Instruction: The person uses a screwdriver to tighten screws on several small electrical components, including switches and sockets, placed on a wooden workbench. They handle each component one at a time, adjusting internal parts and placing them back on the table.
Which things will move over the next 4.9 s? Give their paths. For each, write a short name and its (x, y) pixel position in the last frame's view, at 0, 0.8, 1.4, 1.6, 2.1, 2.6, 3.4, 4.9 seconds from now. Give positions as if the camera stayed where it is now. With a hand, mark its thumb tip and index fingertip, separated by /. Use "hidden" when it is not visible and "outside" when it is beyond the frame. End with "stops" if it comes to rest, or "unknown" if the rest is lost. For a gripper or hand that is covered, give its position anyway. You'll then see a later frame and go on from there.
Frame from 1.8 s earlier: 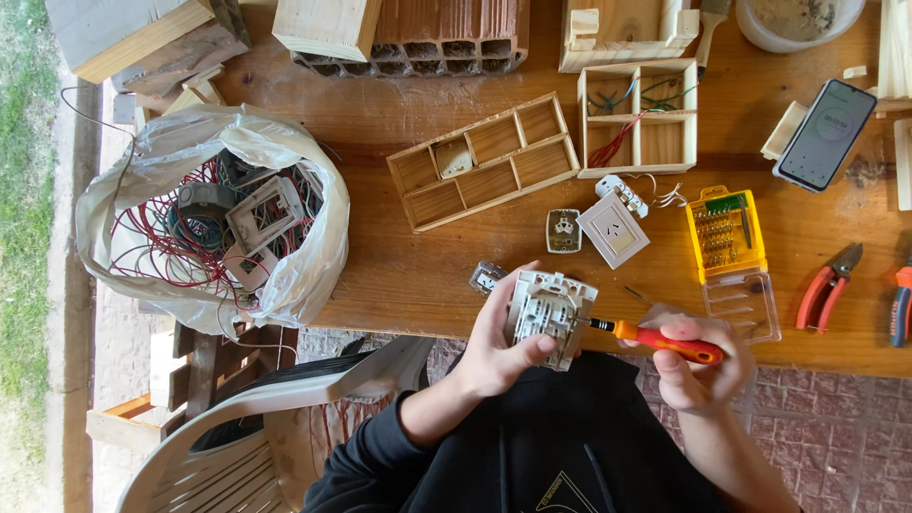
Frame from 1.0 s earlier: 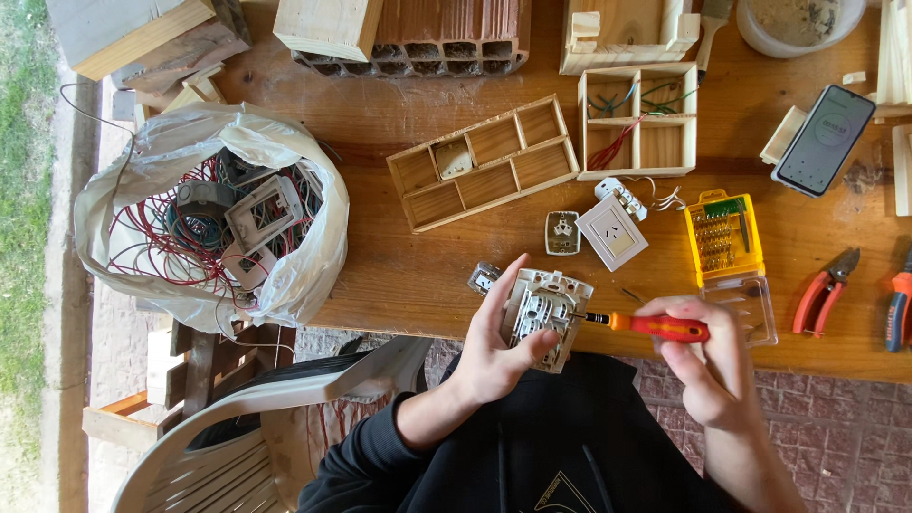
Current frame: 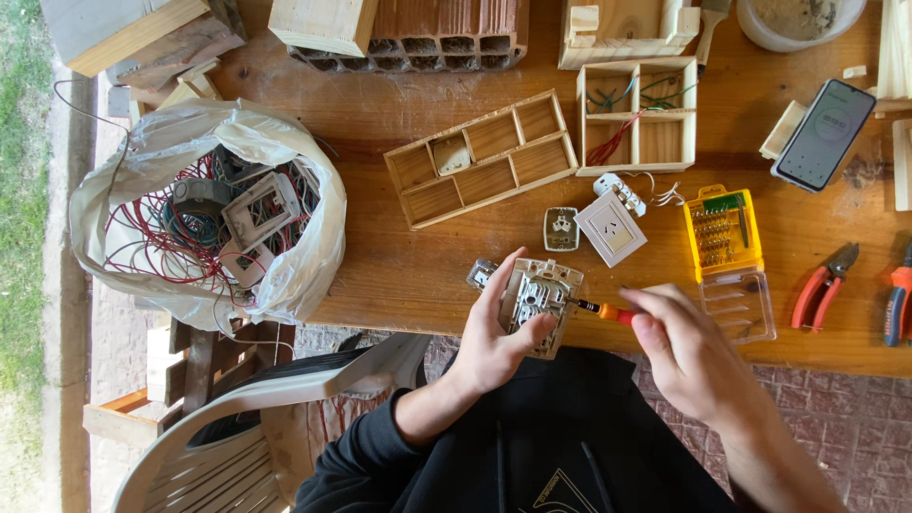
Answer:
red and orange screwdriver: (616, 313) (613, 304) (620, 302) (619, 303) (619, 313) (616, 321) (603, 314) (599, 304)
right hand: (641, 322)/(625, 291) (620, 311)/(610, 304) (618, 314)/(614, 295) (614, 310)/(611, 298) (613, 323)/(614, 302) (609, 328)/(606, 312) (592, 319)/(596, 304) (599, 327)/(602, 297)

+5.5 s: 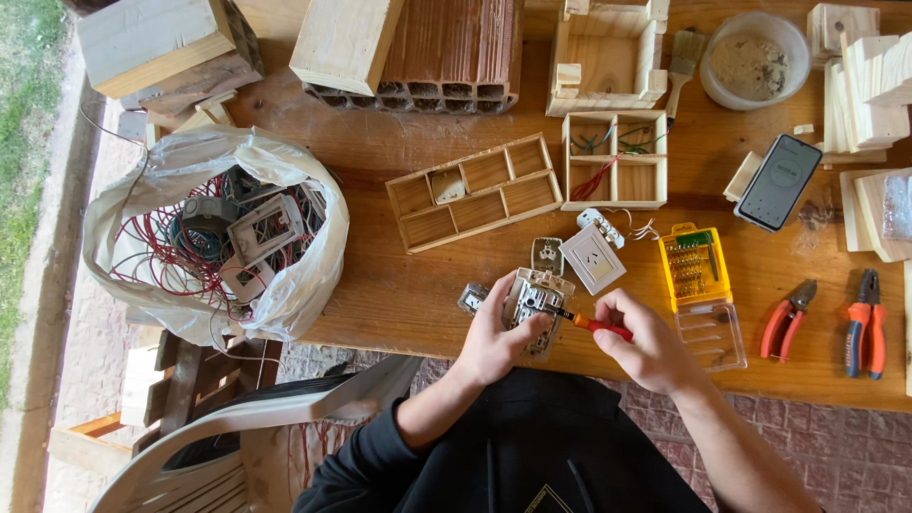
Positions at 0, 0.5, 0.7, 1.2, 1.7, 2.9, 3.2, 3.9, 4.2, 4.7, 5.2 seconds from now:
white triple switch module: (537, 311) (529, 302) (532, 303) (531, 304) (536, 306) (514, 297) (517, 307) (527, 309) (529, 309) (533, 309) (539, 302)
left hand: (545, 317)/(529, 265) (539, 307)/(520, 257) (544, 309)/(524, 258) (541, 309)/(522, 259) (551, 313)/(528, 261) (517, 290)/(506, 258) (499, 294)/(506, 266) (518, 307)/(519, 269) (524, 306)/(519, 268) (528, 301)/(524, 266) (536, 293)/(532, 256)
right hand: (598, 337)/(597, 327) (604, 305)/(589, 314) (606, 297)/(597, 338) (598, 317)/(590, 302) (588, 319)/(585, 310) (596, 327)/(596, 320) (590, 339)/(583, 321) (595, 336)/(594, 348) (590, 330)/(585, 331) (593, 332)/(590, 330) (591, 321)/(594, 314)

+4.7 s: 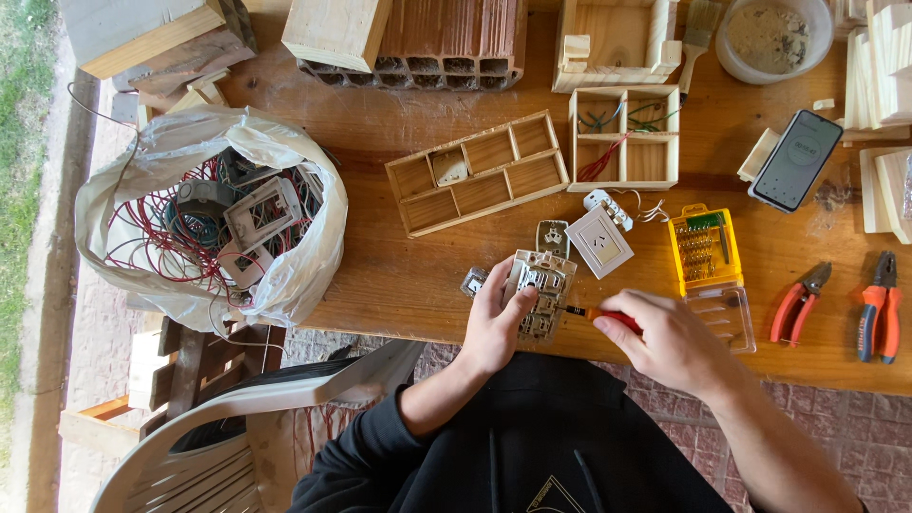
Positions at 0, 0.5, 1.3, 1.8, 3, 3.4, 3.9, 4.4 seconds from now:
red and orange screwdriver: (603, 316) (606, 305) (610, 284) (618, 269) (649, 285) (637, 292) (629, 292) (626, 289)
white triple switch module: (539, 295) (544, 288) (554, 267) (559, 256) (571, 268) stops
left hand: (533, 287)/(529, 250) (542, 278)/(537, 240) (552, 256)/(545, 224) (554, 246)/(548, 215) (567, 256)/(559, 224) (564, 262)/(559, 231) (566, 260)/(561, 229) (570, 255)/(564, 224)
right hand: (600, 319)/(597, 316) (598, 307)/(602, 300) (617, 285)/(617, 288) (626, 269)/(623, 270) (651, 291)/(644, 286) (639, 299)/(629, 294) (628, 296)/(622, 292) (624, 289)/(619, 288)

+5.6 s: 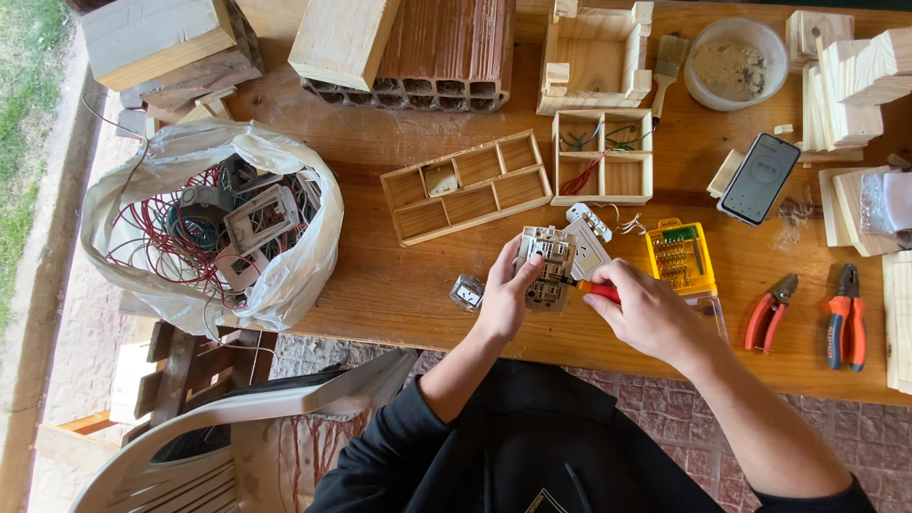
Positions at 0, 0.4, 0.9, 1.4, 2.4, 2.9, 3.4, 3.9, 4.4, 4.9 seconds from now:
red and orange screwdriver: (594, 288) (599, 290) (595, 291) (598, 290) (592, 314) (604, 320) (579, 302) (591, 309) (599, 326) (594, 320)
white triple switch module: (544, 268) (529, 259) (535, 252) (533, 245) (497, 260) (498, 240) stops
small smoky translucent socket: (467, 292) (467, 292) (467, 292) (467, 292) (467, 292) (467, 292) (467, 288) (498, 281) (514, 288) (524, 300)
left hand: (542, 256)/(536, 226) (523, 247)/(518, 222) (530, 241)/(528, 210) (529, 236)/(524, 207) (501, 258)/(490, 259) (485, 246)/(469, 242) (483, 308)/(454, 271) (471, 274)/(500, 250) (498, 269)/(521, 248) (508, 284)/(526, 260)
right hand: (591, 299)/(596, 282) (600, 296)/(599, 288) (592, 292)/(590, 291) (598, 292)/(592, 290) (590, 317)/(591, 315) (603, 319)/(604, 318) (580, 311)/(578, 298) (586, 321)/(589, 307) (612, 340)/(612, 319) (609, 330)/(605, 313)

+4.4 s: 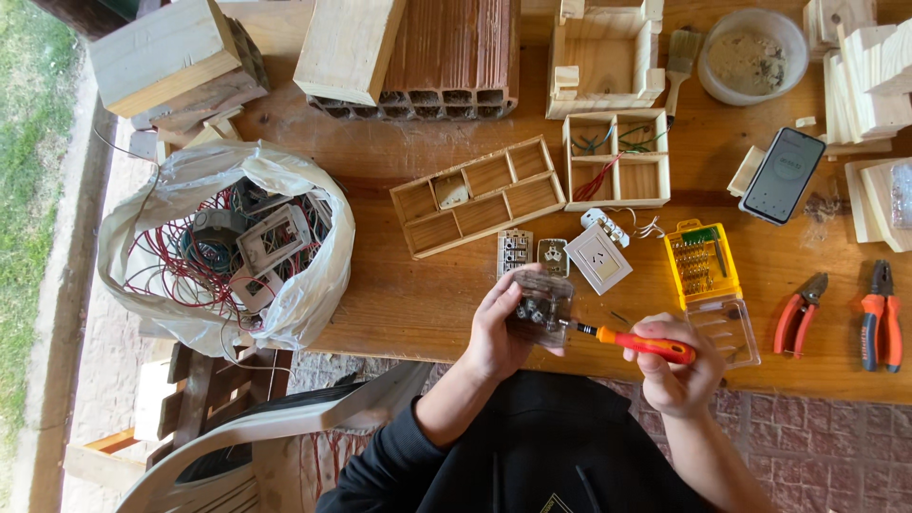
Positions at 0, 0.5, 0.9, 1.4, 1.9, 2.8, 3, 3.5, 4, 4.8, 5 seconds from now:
red and orange screwdriver: (627, 341) (621, 334) (621, 324) (613, 308) (611, 298) (617, 287) stops
small smoky translucent socket: (539, 308) (549, 322) (546, 317) (546, 304) (551, 288) (565, 272) (564, 269) (563, 270) stops
left hand: (518, 284)/(541, 261) (530, 300)/(546, 273) (532, 295)/(547, 267) (535, 282)/(546, 258) (539, 269)/(548, 248) (548, 257)/(558, 236) (548, 254)/(558, 235) (549, 257)/(558, 237) (547, 254)/(555, 235) (551, 257)/(559, 238) (552, 258)/(561, 240)
right hand: (641, 356)/(640, 333) (637, 345)/(632, 327) (634, 333)/(628, 317) (622, 321)/(623, 303) (628, 306)/(624, 286) (662, 277)/(639, 276) (650, 289)/(641, 277) (648, 273)/(632, 300) (638, 289)/(636, 268) (624, 296)/(625, 279) (623, 283)/(621, 283)

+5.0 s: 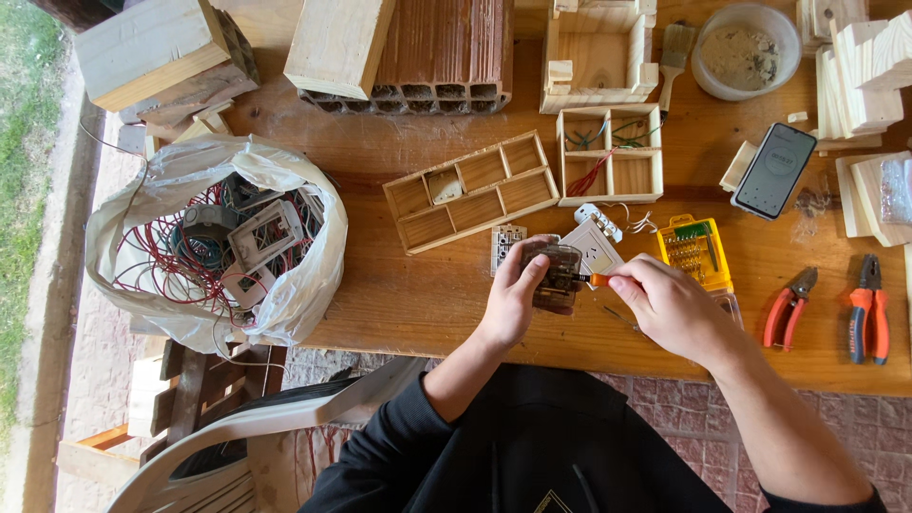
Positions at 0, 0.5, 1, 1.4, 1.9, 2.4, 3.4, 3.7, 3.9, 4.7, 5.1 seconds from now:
red and orange screwdriver: (607, 281) (611, 280) (617, 283) (609, 296) (611, 290) (611, 294) (598, 281) stops
small smoky translucent socket: (553, 276) (554, 278) (548, 275) (541, 283) (548, 277) (551, 282) (546, 257) (541, 257) (540, 254) (535, 250) (541, 263)
left hand: (544, 256)/(552, 237) (545, 257)/(553, 238) (541, 253)/(550, 235) (549, 265)/(558, 250) (557, 259)/(566, 245) (561, 264)/(571, 249) (523, 254)/(517, 237) (520, 255)/(513, 244) (520, 254)/(513, 244) (515, 250)/(506, 243) (515, 246)/(512, 237)
right hand: (614, 280)/(612, 279) (611, 289)/(611, 273) (620, 294)/(615, 279) (621, 312)/(605, 292) (622, 301)/(610, 285) (622, 300)/(610, 289) (610, 288)/(604, 276) (606, 289)/(599, 280) stops

